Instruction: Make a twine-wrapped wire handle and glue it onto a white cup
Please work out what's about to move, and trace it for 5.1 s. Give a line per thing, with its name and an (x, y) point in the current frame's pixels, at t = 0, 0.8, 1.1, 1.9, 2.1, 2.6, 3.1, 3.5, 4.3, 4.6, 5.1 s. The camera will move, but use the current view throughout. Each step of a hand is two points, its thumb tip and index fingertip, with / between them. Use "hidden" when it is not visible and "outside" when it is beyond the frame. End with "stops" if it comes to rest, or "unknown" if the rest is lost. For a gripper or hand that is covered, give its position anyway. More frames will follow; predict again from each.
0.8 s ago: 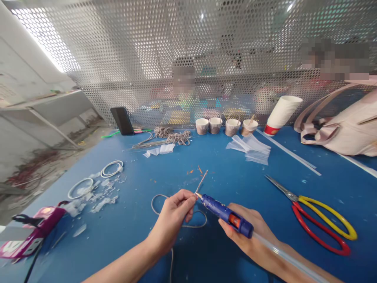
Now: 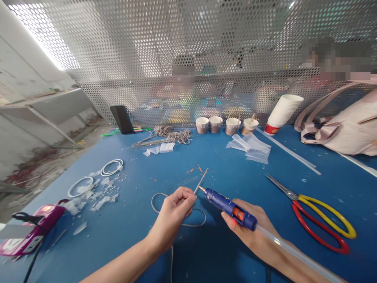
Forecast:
blue hot glue gun: (232, 209) (229, 216) (241, 186) (233, 181) stops
twine-wrapped wire with trailing twine: (200, 182) (201, 183) (196, 179) (198, 187) (201, 188) (202, 189) (201, 188) (199, 189) (199, 191) (199, 192) (201, 195)
left hand: (196, 195)/(195, 206) (198, 197)/(196, 204) (195, 193)/(191, 201) (196, 204)/(192, 214) (198, 208)/(194, 217) (196, 204)/(194, 210) (191, 200)/(191, 208) (195, 203)/(190, 211) (189, 201)/(192, 210) (195, 206)/(195, 213) (197, 207)/(190, 214)
right hand: (225, 214)/(227, 220) (222, 221)/(226, 228) (233, 190)/(235, 205) (213, 213)/(210, 212) (200, 199)/(195, 198) (205, 201)/(206, 203) (204, 203)/(207, 205) (204, 205)/(208, 209) (203, 205)/(208, 209) (203, 206)/(208, 210) (201, 208)/(207, 213)

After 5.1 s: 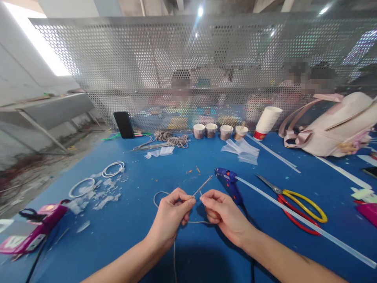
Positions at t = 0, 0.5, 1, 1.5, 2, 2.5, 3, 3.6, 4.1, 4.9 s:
right hand: (202, 198)/(207, 204) (202, 199)/(205, 204) (201, 199)/(203, 204) (200, 201)/(202, 206) (201, 200)/(203, 206) (200, 201)/(202, 207) (198, 204)/(202, 211) (199, 205)/(201, 212) (199, 205)/(202, 213) (203, 201)/(202, 208)

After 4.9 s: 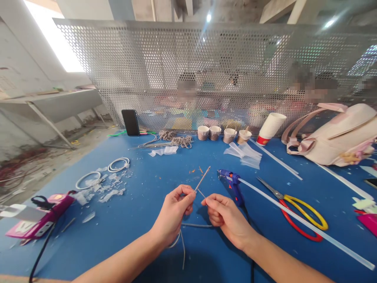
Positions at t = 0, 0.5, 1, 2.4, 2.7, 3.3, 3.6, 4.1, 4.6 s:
blue hot glue gun: (232, 178) (232, 178) (232, 178) (231, 180) (247, 173) (240, 180) (241, 178) (255, 170) (237, 198)
twine-wrapped wire with trailing twine: (200, 182) (200, 182) (198, 178) (197, 175) (202, 176) (214, 190) (214, 190) (205, 173) (205, 173)
left hand: (198, 191)/(193, 199) (198, 192)/(191, 196) (196, 190)/(196, 195) (196, 187)/(195, 190) (201, 189)/(201, 193) (216, 201)/(214, 202) (214, 204)/(214, 208) (204, 193)/(205, 198) (200, 191)/(203, 197)
right hand: (207, 199)/(204, 206) (206, 200)/(205, 207) (207, 197)/(205, 204) (229, 191)/(229, 188) (234, 181)/(231, 177) (217, 182)/(222, 184) (220, 179)/(226, 180) (237, 171)/(239, 173) (224, 202)/(232, 214)

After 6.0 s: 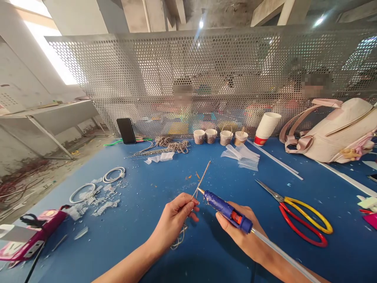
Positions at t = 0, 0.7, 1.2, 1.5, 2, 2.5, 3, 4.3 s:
blue hot glue gun: (229, 211) (226, 216) (225, 219) (229, 212) (227, 215) (225, 220) (224, 221) (225, 223)
right hand: (219, 212)/(228, 227) (218, 216)/(227, 231) (217, 219)/(227, 233) (219, 213)/(231, 227) (219, 216)/(226, 229) (217, 220)/(226, 233) (217, 221)/(225, 234) (219, 222)/(229, 236)

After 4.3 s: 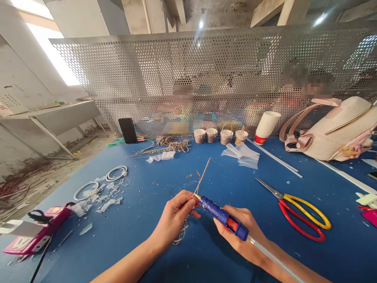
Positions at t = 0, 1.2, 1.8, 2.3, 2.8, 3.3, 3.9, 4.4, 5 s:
blue hot glue gun: (224, 218) (231, 208) (228, 185) stops
twine-wrapped wire with trailing twine: (202, 177) (203, 178) (196, 174) (197, 175) (205, 181) (204, 180) (199, 179) (192, 172) (170, 160)
left hand: (199, 199)/(202, 208) (200, 200)/(202, 210) (193, 194)/(196, 201) (196, 199)/(198, 206) (200, 205)/(205, 213) (195, 200)/(200, 205) (195, 198)/(197, 204) (187, 191)/(190, 194) (166, 179)/(167, 179)
right hand: (219, 218)/(229, 230) (222, 209)/(232, 222) (221, 186)/(224, 190) (236, 226)/(243, 236) (200, 199)/(201, 205) (207, 196)/(208, 201) (205, 197)/(208, 203) (205, 202)/(203, 206) (214, 227)/(220, 244)

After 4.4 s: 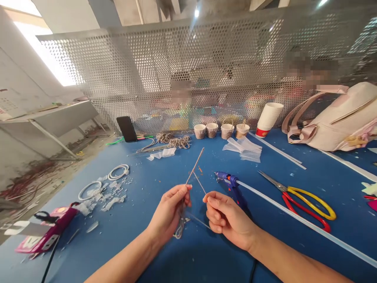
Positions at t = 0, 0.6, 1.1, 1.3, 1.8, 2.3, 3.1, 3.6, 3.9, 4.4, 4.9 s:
twine-wrapped wire with trailing twine: (194, 168) (170, 157) (147, 149) (148, 161) (159, 163) (161, 159) (174, 167) (176, 177) (186, 182) (189, 189) (186, 182)
left hand: (189, 187)/(192, 190) (167, 176)/(169, 176) (140, 174)/(140, 176) (134, 176)/(134, 179) (151, 183)/(155, 182) (152, 183)/(155, 182) (165, 191)/(168, 187) (168, 195)/(177, 197) (175, 199)/(182, 207) (184, 204)/(187, 210) (182, 204)/(183, 211)
right hand: (208, 198)/(206, 202) (218, 223)/(225, 238) (260, 238)/(265, 253) unknown

